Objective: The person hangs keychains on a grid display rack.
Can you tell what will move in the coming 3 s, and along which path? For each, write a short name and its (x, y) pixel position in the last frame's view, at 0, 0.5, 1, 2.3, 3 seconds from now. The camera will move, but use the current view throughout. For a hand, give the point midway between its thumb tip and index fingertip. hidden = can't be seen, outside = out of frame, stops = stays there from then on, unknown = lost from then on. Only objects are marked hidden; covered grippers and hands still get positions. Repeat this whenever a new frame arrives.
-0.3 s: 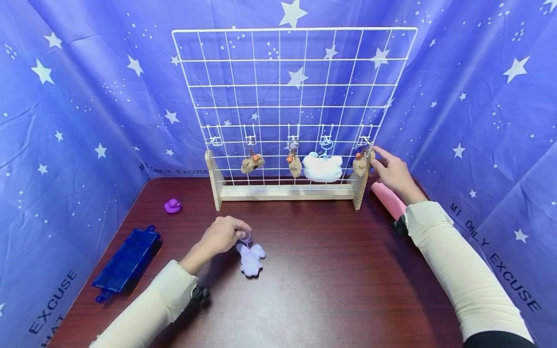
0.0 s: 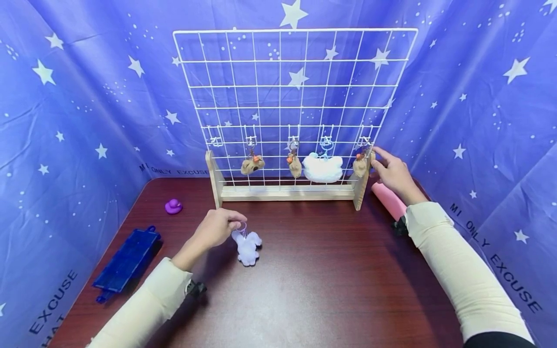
purple plush keychain: (247, 247) (237, 220) (230, 201) (220, 171) (217, 167)
left hand: (246, 223) (237, 203) (230, 183) (216, 143) (214, 140)

